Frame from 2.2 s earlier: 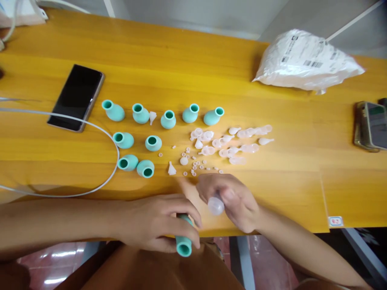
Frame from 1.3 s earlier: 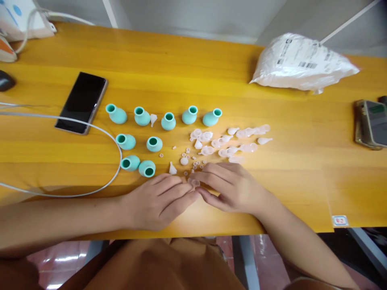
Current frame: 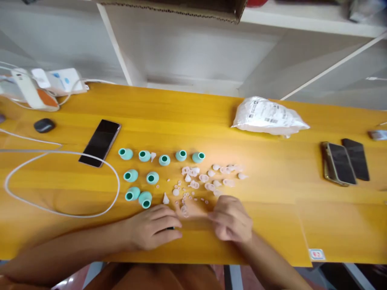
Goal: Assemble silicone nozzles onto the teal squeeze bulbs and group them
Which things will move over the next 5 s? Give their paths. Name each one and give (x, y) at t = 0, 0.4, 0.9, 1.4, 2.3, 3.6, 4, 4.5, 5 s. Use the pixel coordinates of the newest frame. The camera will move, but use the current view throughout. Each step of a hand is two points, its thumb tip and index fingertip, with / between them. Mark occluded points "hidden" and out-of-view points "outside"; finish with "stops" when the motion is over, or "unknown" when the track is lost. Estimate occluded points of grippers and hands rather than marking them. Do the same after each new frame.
white silicone nozzle tip: (187, 178) (187, 178) (187, 178) (187, 178) (187, 178) hidden (192, 190) (211, 194) (205, 224)
left hand: (174, 235)/(179, 234) (177, 235)/(179, 236) (177, 230)/(179, 229) (175, 238)/(179, 235) (170, 269)/(158, 265) (169, 263)/(157, 264) (169, 261)/(159, 261) stops
right hand: (218, 219)/(207, 219) (183, 272)/(192, 266) (180, 239)/(185, 241) (208, 200)/(198, 208) unknown

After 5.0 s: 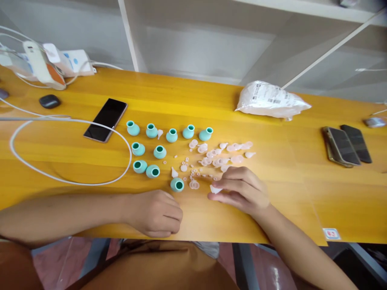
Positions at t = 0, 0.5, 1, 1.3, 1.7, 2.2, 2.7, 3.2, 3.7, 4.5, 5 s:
white silicone nozzle tip: (215, 189) (208, 183) (193, 228) (189, 226) (187, 228) (185, 230) (185, 224) (187, 216) stops
left hand: (178, 230)/(166, 234) (177, 228)/(170, 235) (180, 244)/(189, 242) (184, 236)/(190, 233) (182, 237)/(187, 239) (184, 236)/(187, 235) (183, 230)/(190, 228) (186, 224)/(189, 218) (185, 224)/(187, 218) (186, 223)/(188, 216) (186, 223)/(188, 215)
right hand: (209, 189)/(211, 183) (206, 188)/(204, 183) (200, 248)/(191, 231) (189, 239)/(184, 223) (201, 208)/(200, 203) (203, 176)/(202, 176) (206, 178)/(205, 181) (197, 213)/(194, 212) (193, 216)/(188, 211) (195, 215)/(191, 210) (195, 219)/(191, 211)

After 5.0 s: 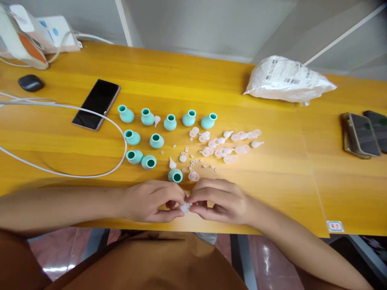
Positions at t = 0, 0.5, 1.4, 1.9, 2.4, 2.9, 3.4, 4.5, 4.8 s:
clear plastic connector tube: (193, 176) (193, 176) (193, 176) (193, 176) (193, 176) (193, 176) (193, 176) (195, 183) (201, 187)
white silicone nozzle tip: (184, 208) (183, 207) (179, 202) (179, 200) (181, 199) (180, 202) (179, 206) stops
left hand: (182, 216)/(185, 209) (183, 214)/(189, 208) (180, 209)/(185, 200) (180, 206)/(184, 199) (180, 208)/(182, 198) (177, 213)/(189, 215) (179, 214)/(183, 204) (180, 213)/(186, 205) (180, 213)/(180, 205)
right hand: (192, 213)/(188, 205) (194, 212)/(190, 205) (198, 214)/(184, 199) (198, 210)/(183, 198) (203, 206)/(196, 189) (251, 161)/(239, 160) (198, 191)/(196, 174) (199, 192)/(191, 185) (198, 197)/(190, 181)

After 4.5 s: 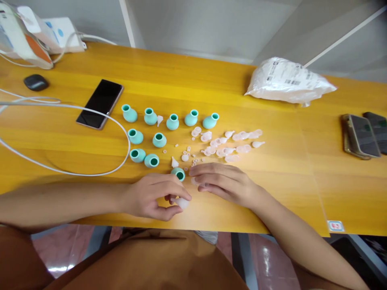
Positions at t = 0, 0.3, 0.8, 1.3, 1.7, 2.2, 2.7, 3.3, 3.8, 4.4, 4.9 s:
clear plastic connector tube: (198, 181) (204, 184) (204, 191) (200, 191) (195, 198) (193, 199) (194, 200) (195, 199) (194, 200) (194, 206) (186, 207)
white silicone nozzle tip: (182, 203) (182, 203) (183, 201) (184, 203) (183, 201) (182, 200) (183, 202) (182, 201) (182, 200) (182, 199) (173, 208)
left hand: (183, 210)/(189, 202) (183, 210)/(183, 202) (184, 210)/(180, 203) (184, 211)/(180, 207) (184, 209)/(173, 208) (184, 206)/(180, 203) (185, 208)/(182, 203) (184, 207)/(182, 203) (184, 207)/(182, 202) (186, 209)/(188, 200) (181, 208)/(184, 208)
right hand: (201, 190)/(194, 183) (201, 195)/(193, 179) (198, 202)/(205, 194) (200, 200)/(196, 190) (205, 202)/(196, 196) (204, 202)/(198, 202) (203, 200)/(201, 204) (200, 204)/(201, 200) (199, 207)/(199, 202) (194, 217)/(200, 209) (210, 169)/(212, 172)

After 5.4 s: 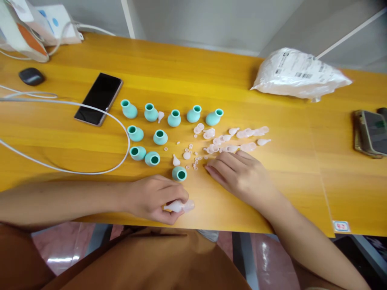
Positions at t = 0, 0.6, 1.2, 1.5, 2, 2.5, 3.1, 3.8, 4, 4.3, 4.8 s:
teal squeeze bulb: (179, 173) (179, 173) (179, 173) (179, 173) (179, 173) (179, 173) (179, 173) (179, 173) (179, 173) (179, 179) (204, 185)
clear plastic connector tube: (188, 206) (191, 206) (192, 204) (191, 204) (192, 205) (193, 203) (192, 205) (187, 223) (187, 219) (181, 204) (179, 198)
white silicone nozzle tip: (175, 206) (177, 203) (178, 203) (179, 203) (179, 204) (178, 201) (179, 202) (176, 216) (173, 211) (166, 201) (165, 195)
small translucent valve piece: (210, 173) (213, 191) (193, 203) (193, 203) hidden hidden hidden hidden hidden hidden hidden
left hand: (182, 206)/(184, 206) (187, 210)/(183, 203) (188, 213)/(182, 205) (189, 213)/(184, 204) (189, 214)/(184, 204) (189, 212)/(183, 201) (189, 213)/(181, 203) (177, 220)/(184, 222) (174, 216)/(183, 216) (172, 206)/(182, 198) (170, 202)/(178, 192)
right hand: (210, 166)/(212, 169) (209, 196)/(216, 196) (196, 210)/(194, 206) (196, 209)/(193, 205) (199, 210)/(192, 206) (203, 207)/(195, 193) (201, 208)/(192, 202) (201, 182)/(193, 174) (194, 187)/(189, 168) (183, 192)/(176, 175) (199, 193)/(197, 183)

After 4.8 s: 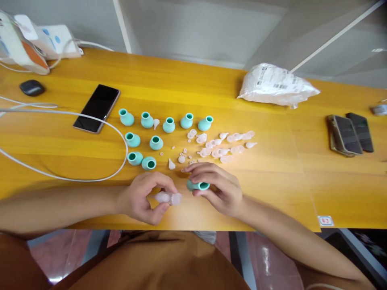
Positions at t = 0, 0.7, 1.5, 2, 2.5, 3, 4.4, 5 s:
teal squeeze bulb: (197, 185) (204, 188) (201, 182) (200, 184) (199, 182) (197, 193) (199, 191) (202, 204)
clear plastic connector tube: (175, 199) (182, 190) (182, 185) (183, 187) (181, 185) (181, 193) (181, 195) (181, 203)
white silicone nozzle tip: (161, 197) (167, 189) (166, 187) (168, 189) (166, 188) (168, 194) (166, 201) (166, 205)
left hand: (167, 204)/(173, 193) (175, 197)/(176, 188) (178, 192)/(172, 184) (179, 194)/(173, 187) (178, 191)/(170, 186) (179, 201)/(171, 194) (176, 201)/(174, 203) (176, 210)/(165, 209)
right hand: (193, 194)/(190, 184) (200, 199)/(200, 186) (203, 189)/(199, 176) (206, 183)/(197, 178) (200, 192)/(200, 176) (210, 199)/(199, 189) (198, 201)/(193, 182) (207, 208)/(207, 216)

